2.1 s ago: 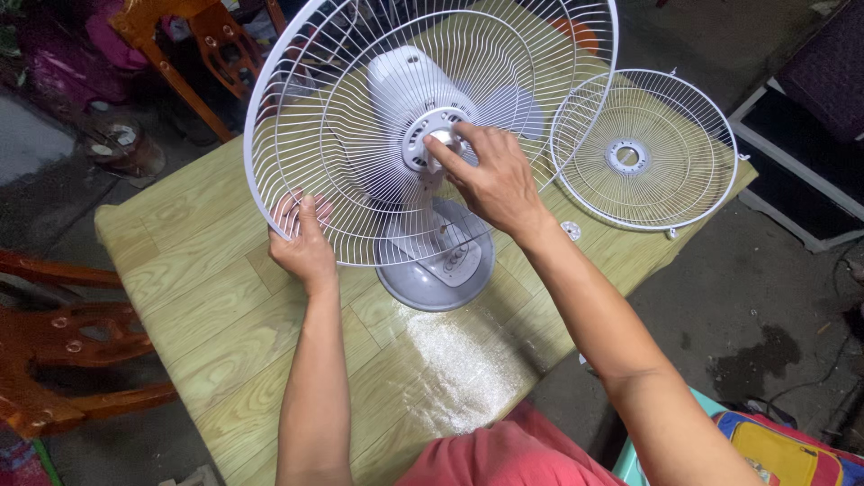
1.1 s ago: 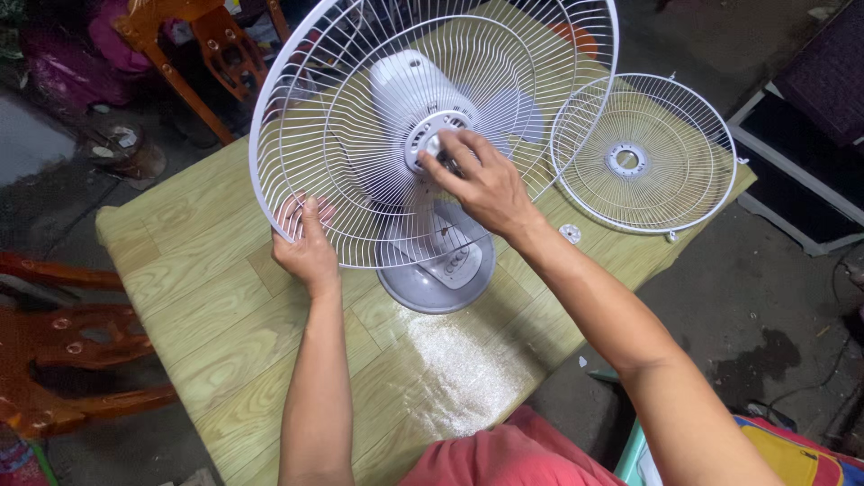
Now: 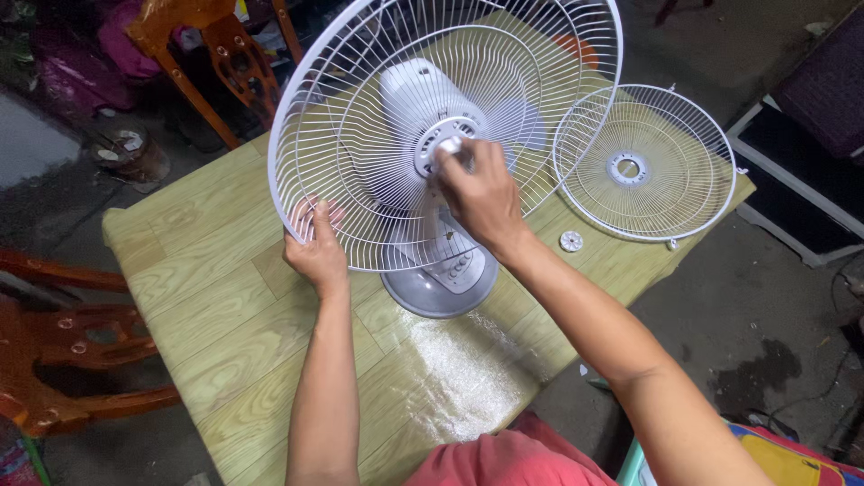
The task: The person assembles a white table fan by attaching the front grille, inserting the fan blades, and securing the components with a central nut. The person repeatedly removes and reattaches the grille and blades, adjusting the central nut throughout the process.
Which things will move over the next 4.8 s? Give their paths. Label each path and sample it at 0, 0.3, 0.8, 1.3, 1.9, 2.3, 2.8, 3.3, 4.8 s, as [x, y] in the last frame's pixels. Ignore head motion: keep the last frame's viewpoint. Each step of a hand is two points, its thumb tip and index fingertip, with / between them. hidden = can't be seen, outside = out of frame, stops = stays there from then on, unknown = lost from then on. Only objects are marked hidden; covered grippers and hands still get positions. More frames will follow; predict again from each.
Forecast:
right hand: [439, 175]/[439, 153] [440, 162]/[466, 143] [444, 184]/[435, 146] [434, 181]/[466, 143] [445, 178]/[445, 143] [446, 193]/[469, 130] [448, 178]/[454, 146] [458, 181]/[427, 158] [434, 185]/[473, 142]

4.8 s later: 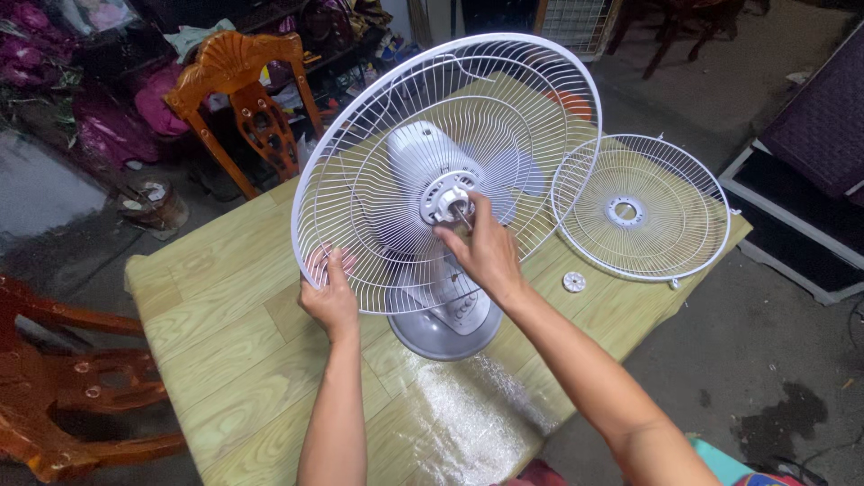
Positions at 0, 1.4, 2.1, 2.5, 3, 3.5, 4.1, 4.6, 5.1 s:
right hand: [438, 232]/[471, 193] [444, 226]/[441, 200] [454, 227]/[432, 207] [456, 223]/[435, 197] [442, 223]/[445, 198] [450, 228]/[434, 205] [435, 225]/[462, 192] [455, 217]/[448, 191] [441, 227]/[445, 192]

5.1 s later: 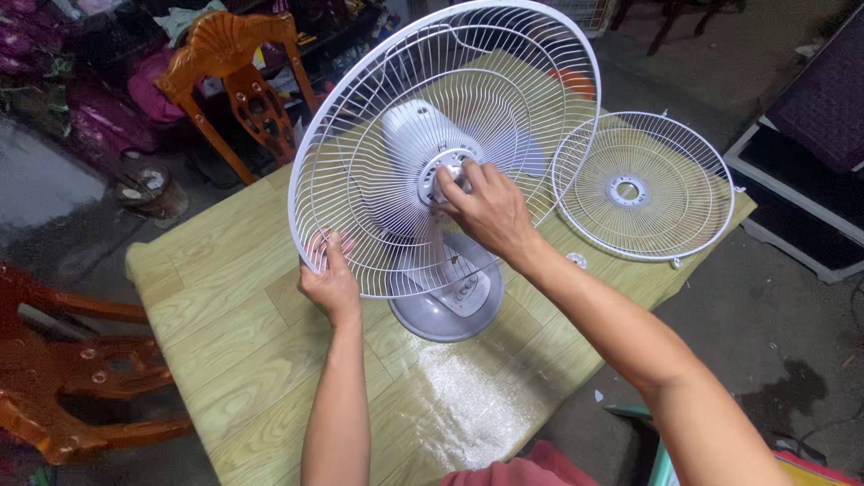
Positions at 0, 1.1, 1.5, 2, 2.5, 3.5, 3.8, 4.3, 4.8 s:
right hand: [442, 207]/[445, 170] [449, 202]/[437, 168] [440, 190]/[461, 162] [452, 216]/[449, 166] [451, 190]/[452, 163] [448, 199]/[460, 164] [444, 208]/[472, 162] [447, 193]/[453, 164] [453, 212]/[455, 160]

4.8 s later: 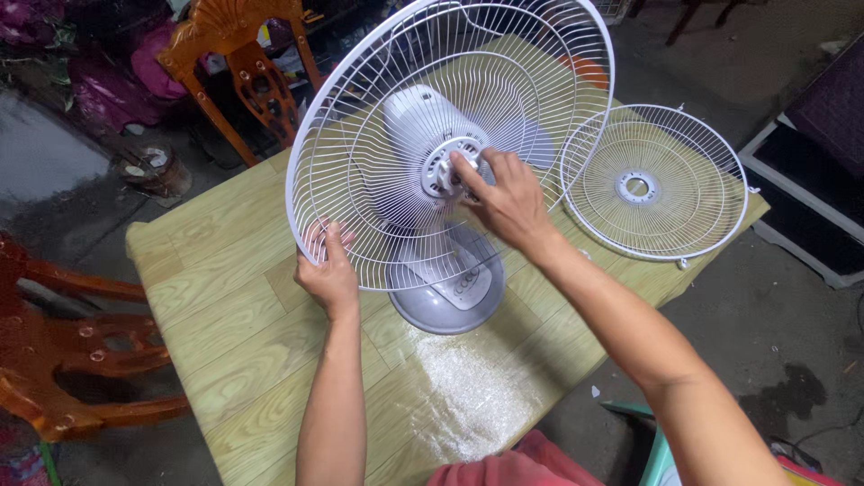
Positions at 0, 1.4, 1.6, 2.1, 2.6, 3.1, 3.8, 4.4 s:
right hand: [453, 208]/[456, 153] [455, 178]/[450, 158] [436, 184]/[472, 172] [474, 181]/[446, 168] [441, 191]/[473, 169] [460, 195]/[461, 155] [468, 193]/[461, 165] [452, 200]/[461, 158]

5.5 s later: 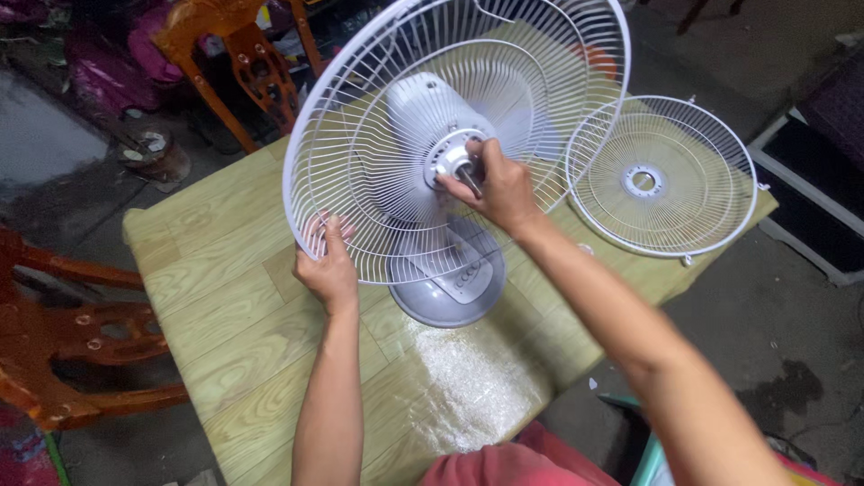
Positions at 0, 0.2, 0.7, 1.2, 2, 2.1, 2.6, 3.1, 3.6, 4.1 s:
white table fan with rear wire grille: [455, 131] [453, 133] [455, 134] [469, 132] [465, 124] [463, 124] [474, 134] [477, 136] [471, 125] [471, 123]
left hand: [333, 220]/[323, 215] [330, 219]/[322, 214] [320, 209]/[291, 195] [326, 169]/[304, 137] [317, 168]/[291, 144] [315, 168]/[290, 142] [323, 166]/[299, 133] [324, 159]/[301, 125] [322, 155]/[301, 121] [319, 153]/[299, 120]
right hand: [443, 180]/[476, 152] [439, 174]/[474, 155] [482, 168]/[436, 181] [474, 162]/[446, 174] [438, 189]/[461, 151] [437, 186]/[464, 150] [482, 189]/[460, 170] [475, 176]/[438, 186] [477, 174]/[438, 179] [473, 172]/[436, 179]

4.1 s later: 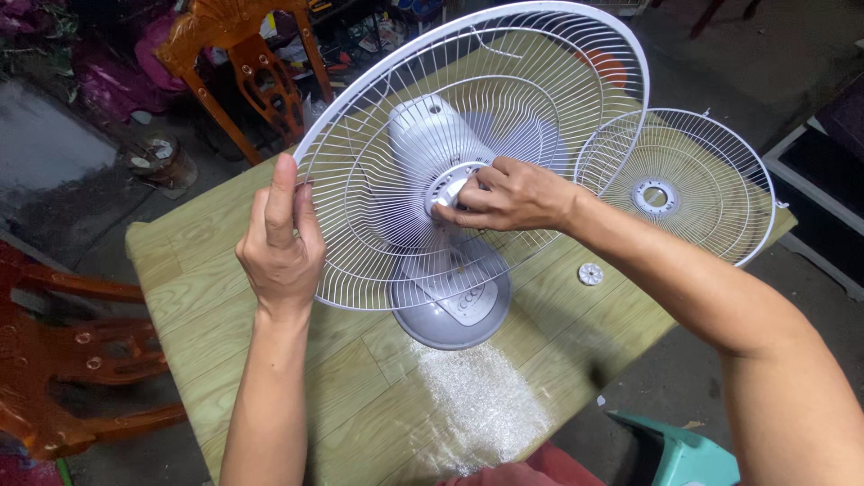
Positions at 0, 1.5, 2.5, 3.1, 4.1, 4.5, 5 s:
white table fan with rear wire grille: [467, 155] [444, 166] [451, 167] [451, 165] [418, 184] stops
left hand: [306, 187]/[278, 163] [294, 242]/[280, 232] [296, 238]/[280, 235] [298, 236]/[283, 234] [475, 273]/[472, 258] [585, 260]/[597, 238] [572, 201]/[561, 179]
right hand: [472, 198]/[433, 207] [426, 228]/[468, 176] [426, 211]/[469, 182] [428, 208]/[471, 181] [530, 232]/[533, 225] [582, 215]/[584, 217] [537, 210]/[537, 205]

